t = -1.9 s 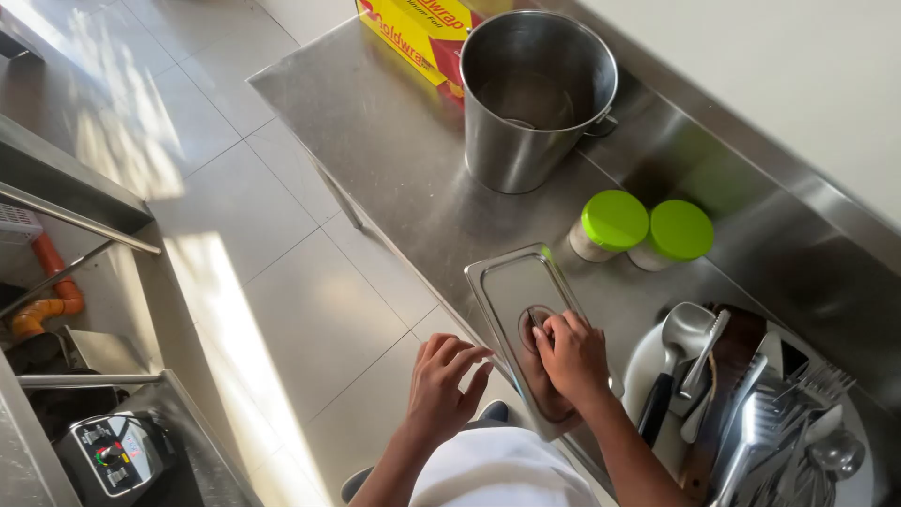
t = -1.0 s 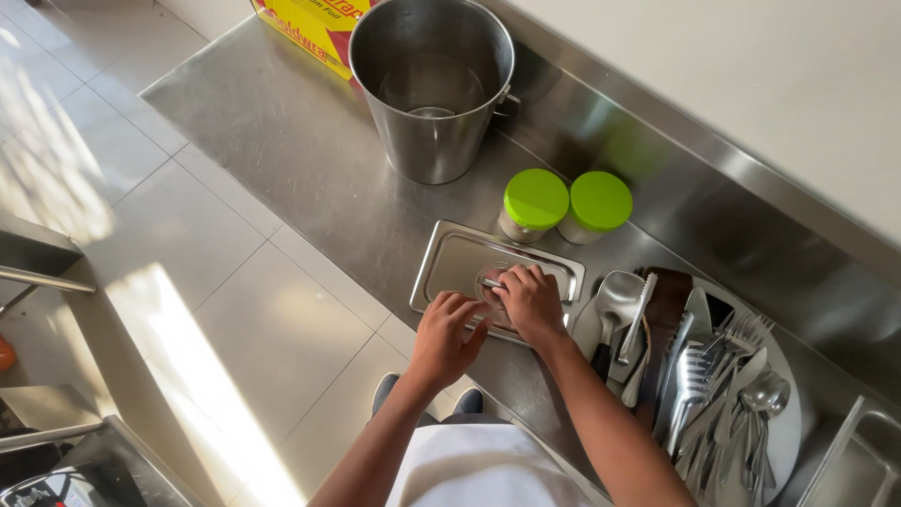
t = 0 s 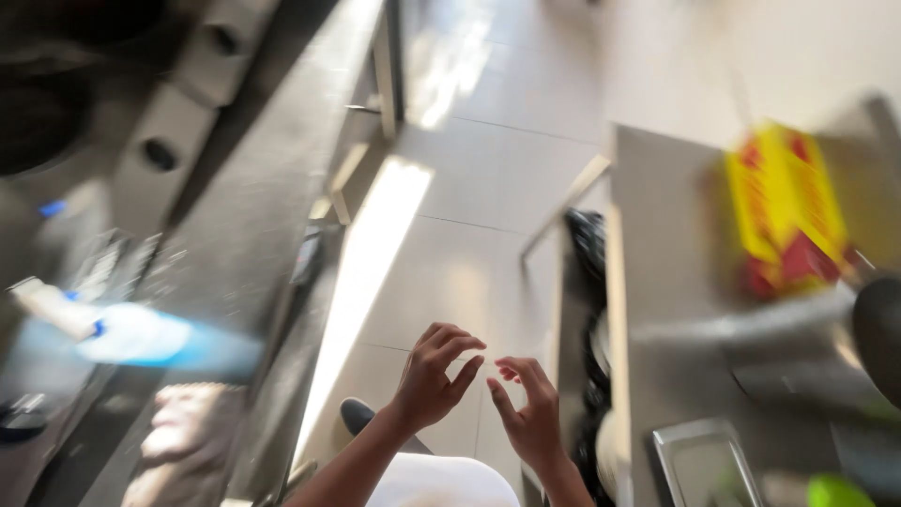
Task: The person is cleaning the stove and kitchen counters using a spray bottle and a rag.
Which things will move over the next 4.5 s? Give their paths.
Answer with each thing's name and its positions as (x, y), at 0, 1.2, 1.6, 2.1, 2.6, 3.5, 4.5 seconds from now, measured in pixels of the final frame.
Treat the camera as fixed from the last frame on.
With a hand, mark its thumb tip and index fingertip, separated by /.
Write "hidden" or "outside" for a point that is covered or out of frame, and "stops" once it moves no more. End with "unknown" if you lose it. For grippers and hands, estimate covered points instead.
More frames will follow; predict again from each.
beige rag: (186, 448) (200, 321) (259, 194) (250, 173) (248, 177) (284, 138) (386, 4)
left hand: (481, 359)/(481, 349) (271, 306)/(266, 299) (315, 222)/(305, 203) (280, 199)/(233, 190) (279, 212)/(232, 193) (311, 177)/(262, 154) (396, 49)/(372, 22)
right hand: (490, 381)/(497, 363) (251, 293)/(242, 285) (286, 200)/(273, 195) (273, 195)/(258, 166) (269, 200)/(258, 166) (298, 159)/(287, 129) (396, 44)/(401, 14)

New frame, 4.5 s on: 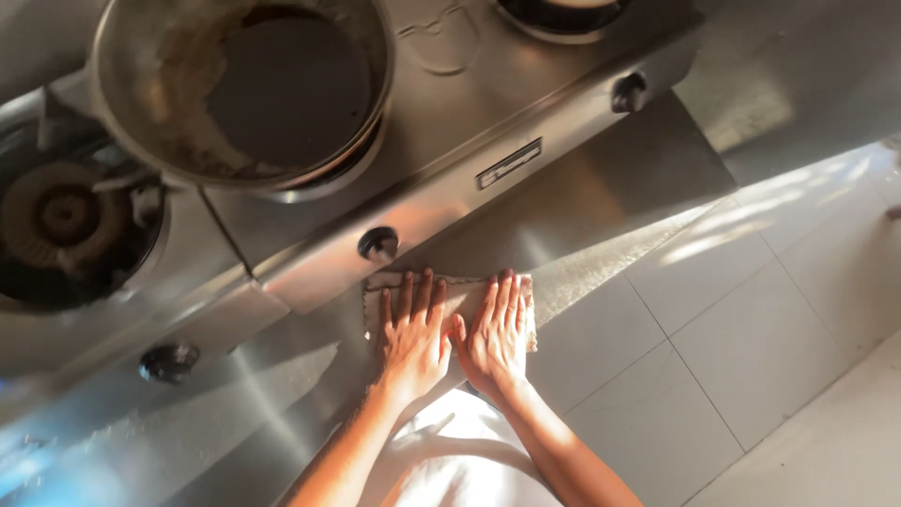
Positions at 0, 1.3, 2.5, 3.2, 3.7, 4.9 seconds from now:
beige rag: (449, 313) (633, 199) (640, 179) (487, 312) (379, 396) (144, 433)
left hand: (446, 335)/(438, 282) (631, 206)/(632, 164) (648, 192)/(631, 153) (488, 334)/(460, 297) (381, 404)/(327, 395) (149, 437)/(56, 466)
right hand: (456, 322)/(497, 280) (637, 199)/(686, 185) (643, 181)/(675, 145) (490, 312)/(506, 257) (384, 395)/(398, 331) (185, 429)/(155, 371)

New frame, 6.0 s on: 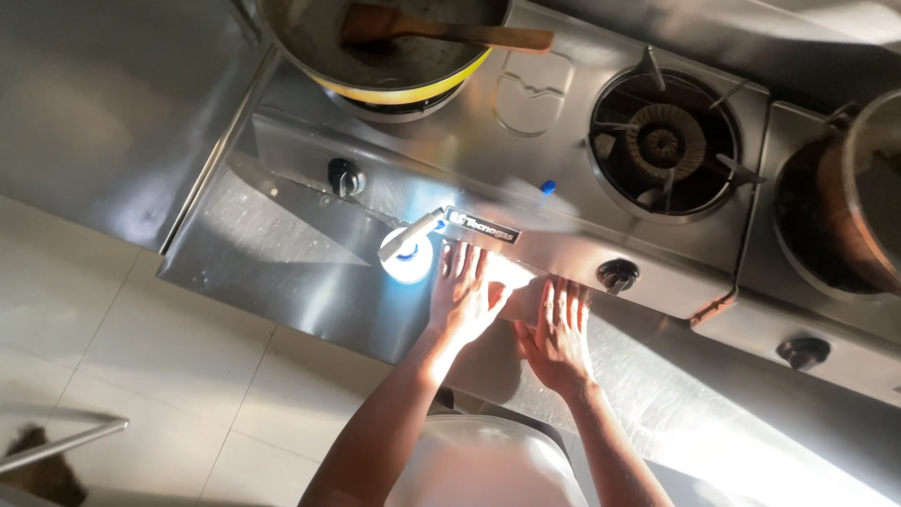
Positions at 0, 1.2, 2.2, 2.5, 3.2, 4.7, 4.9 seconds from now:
beige rag: (514, 289) (499, 340) (516, 294) (522, 305) (408, 313) (395, 288) (417, 288)
spray bottle with blue liquid: (407, 255) (407, 255) (407, 255) (407, 255) (407, 255) (577, 330) (588, 327)
left hand: (504, 291)/(482, 247) (489, 349)/(472, 295) (507, 297)/(489, 251) (509, 311)/(490, 263) (397, 321)/(371, 270) (399, 292)/(376, 236) (422, 292)/(394, 240)
right hand: (519, 325)/(551, 283) (491, 390)/(535, 343) (518, 321)/(552, 278) (522, 344)/(560, 299) (413, 363)/(446, 312) (548, 334)/(615, 356) (557, 338)/(624, 356)

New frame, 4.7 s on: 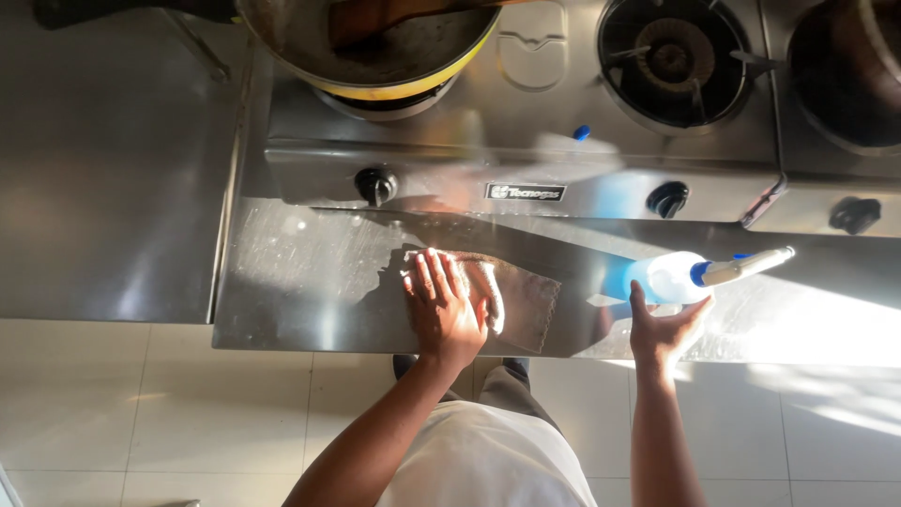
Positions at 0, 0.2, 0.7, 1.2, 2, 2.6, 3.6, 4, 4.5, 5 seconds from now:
beige rag: (481, 299) (502, 290) (515, 294) (486, 293) (471, 238) (475, 297) (390, 245) (382, 218) (393, 299) (411, 287)
spray bottle with blue liquid: (679, 277) (694, 273) (707, 293) stops
left hand: (486, 300)/(443, 255) (507, 293)/(462, 252) (514, 302)/(474, 261) (454, 314)/(449, 272) (455, 253)/(454, 210) (467, 342)/(454, 302) (389, 263)/(368, 231) (382, 227)/(364, 198) (394, 326)/(375, 289) (408, 312)/(389, 272)
right hand: (634, 287)/(709, 286) (645, 288)/(718, 283) (518, 322)/(541, 282) (498, 326)/(514, 281) (467, 273)/(485, 216) (481, 360)/(495, 303) (401, 314)/(404, 242) (387, 278)/(397, 207) (398, 385)/(413, 305) (424, 360)/(444, 293)

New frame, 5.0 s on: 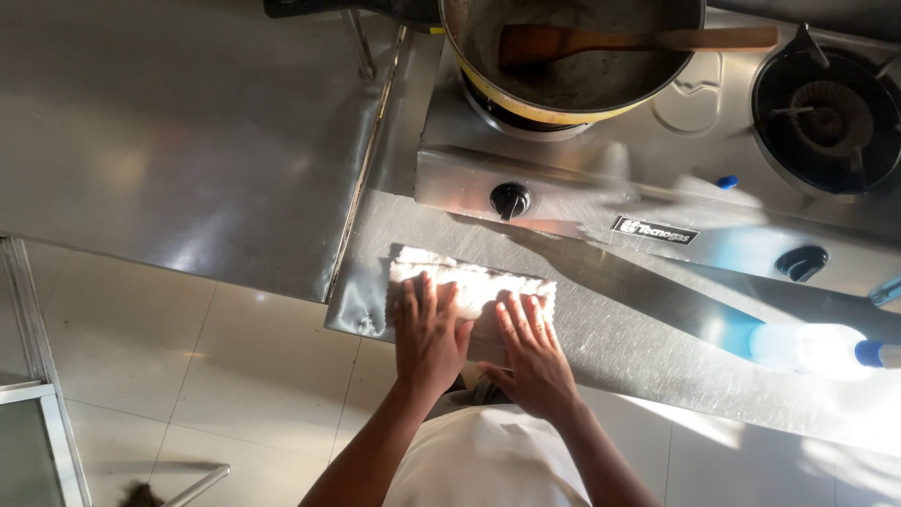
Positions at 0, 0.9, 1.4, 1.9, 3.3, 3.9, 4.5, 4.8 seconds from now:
beige rag: (472, 296) (478, 297) (421, 295) (407, 285) (452, 181) (513, 192) (574, 199) (619, 205)
left hand: (467, 320)/(452, 279) (468, 322)/(460, 287) (410, 296)/(378, 259) (377, 276)/(370, 246) (453, 201)/(428, 155) (520, 211)/(515, 158) (568, 214)/(589, 168) (607, 220)/(638, 174)
right hand: (478, 369)/(502, 305) (491, 366)/(509, 302) (454, 340)/(452, 311) (425, 317)/(419, 287) (524, 207)/(495, 189) (498, 258)/(527, 229) (529, 269)/(587, 246) (574, 278)/(633, 253)

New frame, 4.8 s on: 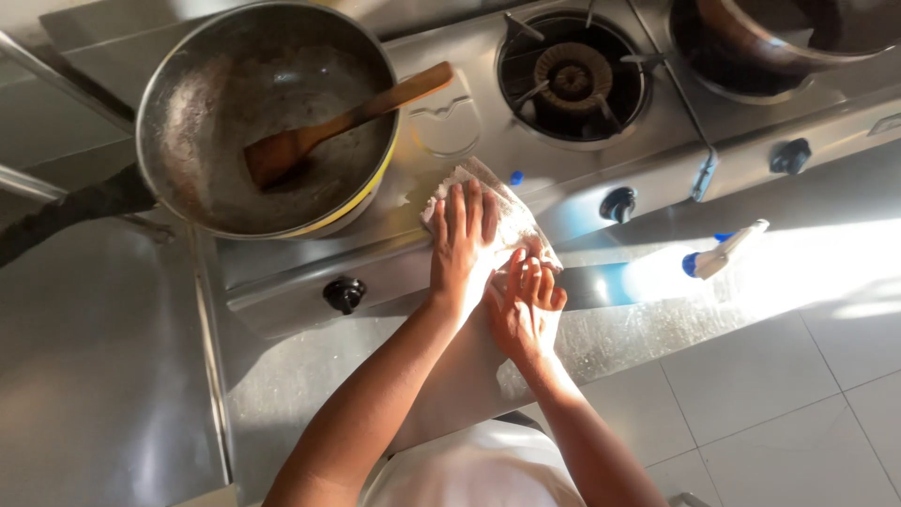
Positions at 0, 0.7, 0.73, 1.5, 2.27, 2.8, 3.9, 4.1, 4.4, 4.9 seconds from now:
beige rag: (489, 220) (529, 196) (527, 198) (458, 232) (459, 226) (473, 219) (491, 184) (489, 187) (497, 177) (532, 162)
small blue cap: (515, 179) (515, 179) (515, 179) (515, 179) (571, 250) (591, 301) hidden hidden hidden (518, 316)
left hand: (485, 238)/(486, 191) (517, 214)/(517, 165) (521, 219)/(513, 169) (470, 251)/(427, 199) (468, 248)/(434, 191) (493, 243)/(454, 183) (504, 184)/(497, 149) (518, 201)/(492, 164) (525, 209)/(520, 154) (561, 196)/(575, 145)
right hand: (488, 296)/(521, 253) (543, 268)/(561, 223) (542, 268)/(559, 223) (545, 196)/(548, 180) (567, 259)/(562, 245) (574, 316)/(575, 295) (484, 278)/(527, 229) (483, 272)/(533, 233) (483, 265)/(531, 227) (534, 243)/(546, 228)

